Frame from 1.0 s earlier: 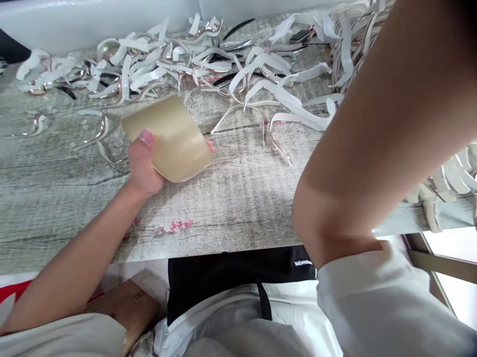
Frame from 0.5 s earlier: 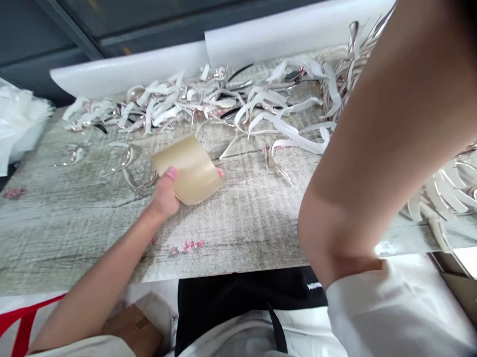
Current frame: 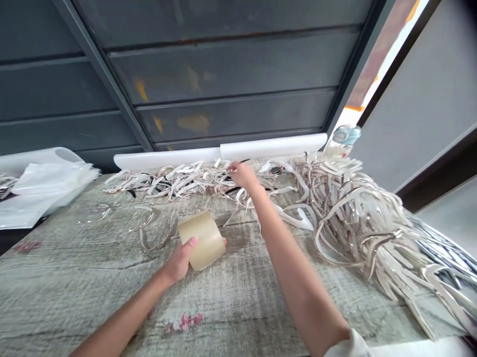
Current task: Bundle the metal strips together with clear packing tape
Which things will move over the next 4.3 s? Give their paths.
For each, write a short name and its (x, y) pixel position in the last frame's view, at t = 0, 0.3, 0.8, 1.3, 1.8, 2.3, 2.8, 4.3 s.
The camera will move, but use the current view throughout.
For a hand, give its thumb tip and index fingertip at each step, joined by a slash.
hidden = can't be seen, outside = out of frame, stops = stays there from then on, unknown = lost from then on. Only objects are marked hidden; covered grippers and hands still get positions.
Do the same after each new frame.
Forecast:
right hand: (226, 169)/(228, 166) (225, 187)/(229, 182) (226, 186)/(230, 182) unknown

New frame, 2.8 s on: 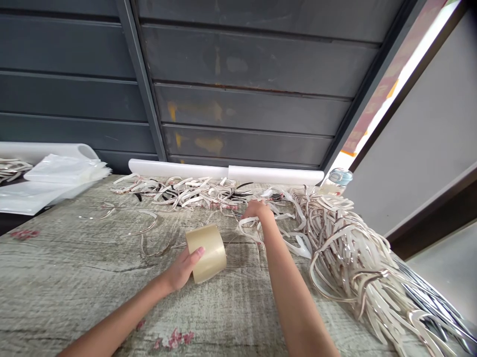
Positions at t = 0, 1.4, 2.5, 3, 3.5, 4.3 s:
small bunch of white metal strips: hidden hidden hidden (235, 177) (241, 163) (221, 232)
right hand: (244, 212)/(249, 207) (234, 217)/(240, 217) (242, 200)/(245, 196) (238, 181)/(239, 182) (249, 155)/(242, 165) (229, 256)/(221, 242)

